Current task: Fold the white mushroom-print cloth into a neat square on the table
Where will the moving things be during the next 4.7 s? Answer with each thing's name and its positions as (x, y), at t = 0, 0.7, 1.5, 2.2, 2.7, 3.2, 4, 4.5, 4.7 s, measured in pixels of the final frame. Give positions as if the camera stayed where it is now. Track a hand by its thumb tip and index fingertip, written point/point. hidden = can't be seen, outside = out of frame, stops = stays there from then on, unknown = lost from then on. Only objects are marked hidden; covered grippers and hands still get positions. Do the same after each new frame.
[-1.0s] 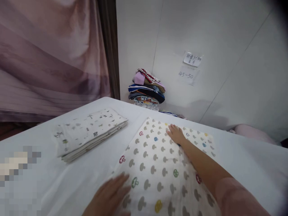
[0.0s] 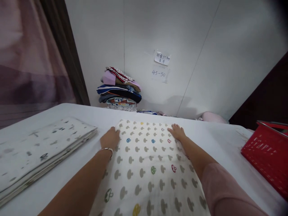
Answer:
white mushroom-print cloth: (147, 161) (147, 164) (149, 172) (150, 199) outside (152, 200) (150, 180) (154, 188) (156, 198)
left hand: (118, 131)/(116, 131) (123, 139)/(119, 132) outside/(120, 212) outside unknown
right hand: (169, 129)/(172, 125) (176, 139)/(175, 134) (192, 197)/(189, 176) outside outside (157, 195)/(160, 168) (182, 185)/(183, 169) (191, 208)/(189, 185) (196, 213)/(190, 193)

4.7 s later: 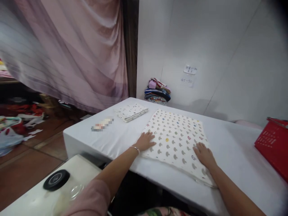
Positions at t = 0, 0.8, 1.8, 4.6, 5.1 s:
left hand: (155, 141)/(154, 135) (135, 152)/(138, 149) (133, 151)/(135, 149) unknown
right hand: (194, 148)/(194, 144) (158, 160)/(155, 157) (153, 158)/(151, 157) (215, 171)/(223, 176) (213, 172)/(223, 180)

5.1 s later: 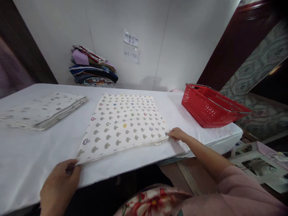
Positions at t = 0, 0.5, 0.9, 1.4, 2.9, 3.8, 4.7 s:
left hand: (78, 164)/(76, 161) (78, 164)/(77, 162) (78, 164)/(76, 162) (77, 164)/(77, 161) (132, 149)/(133, 148) (121, 153)/(125, 150) (89, 162)/(101, 158)
right hand: (166, 134)/(171, 136) (166, 134)/(171, 136) (166, 134)/(171, 135) (165, 135)/(170, 136) (151, 144)/(149, 145) (156, 146)/(150, 145) (160, 146)/(153, 146)

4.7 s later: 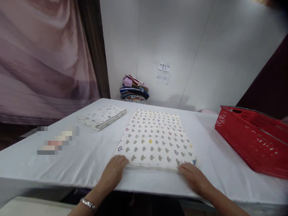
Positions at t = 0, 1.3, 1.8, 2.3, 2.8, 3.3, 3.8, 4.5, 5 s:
left hand: (120, 165)/(128, 165) (144, 123)/(141, 119) (141, 118)/(137, 116) (136, 110)/(134, 112) (139, 110)/(137, 108) (142, 113)/(139, 111) (143, 113)/(139, 111) (141, 137)/(140, 130) (135, 146)/(135, 138)
right hand: (187, 175)/(177, 171) (164, 134)/(165, 130) (164, 132)/(165, 128) (164, 117)/(166, 116) (159, 115)/(161, 113) (164, 116)/(166, 114) (170, 117)/(172, 115) (170, 137)/(172, 131) (174, 144)/(176, 139)

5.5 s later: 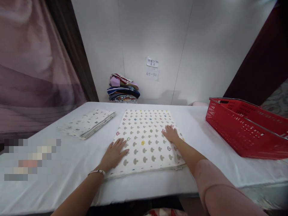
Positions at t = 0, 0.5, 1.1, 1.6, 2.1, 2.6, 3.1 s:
left hand: (127, 150)/(127, 141) (127, 150)/(127, 141) (112, 157)/(113, 152) (100, 173)/(108, 166) (107, 181)/(119, 169) (120, 176)/(132, 166) (112, 178)/(124, 165)
right hand: (162, 131)/(164, 126) (164, 136)/(165, 131) (184, 154)/(182, 149) (182, 169)/(177, 162) (182, 168)/(174, 163) (185, 168)/(175, 163) (188, 165)/(179, 160)

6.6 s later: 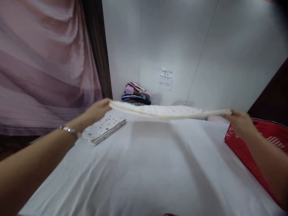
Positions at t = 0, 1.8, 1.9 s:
white mushroom-print cloth: (166, 112) (157, 143) (156, 143)
left hand: (115, 107)/(116, 105) (127, 127)/(126, 128) (127, 128)/(126, 129)
right hand: (221, 115)/(220, 113) (182, 131)/(183, 134) (182, 131)/(183, 133)

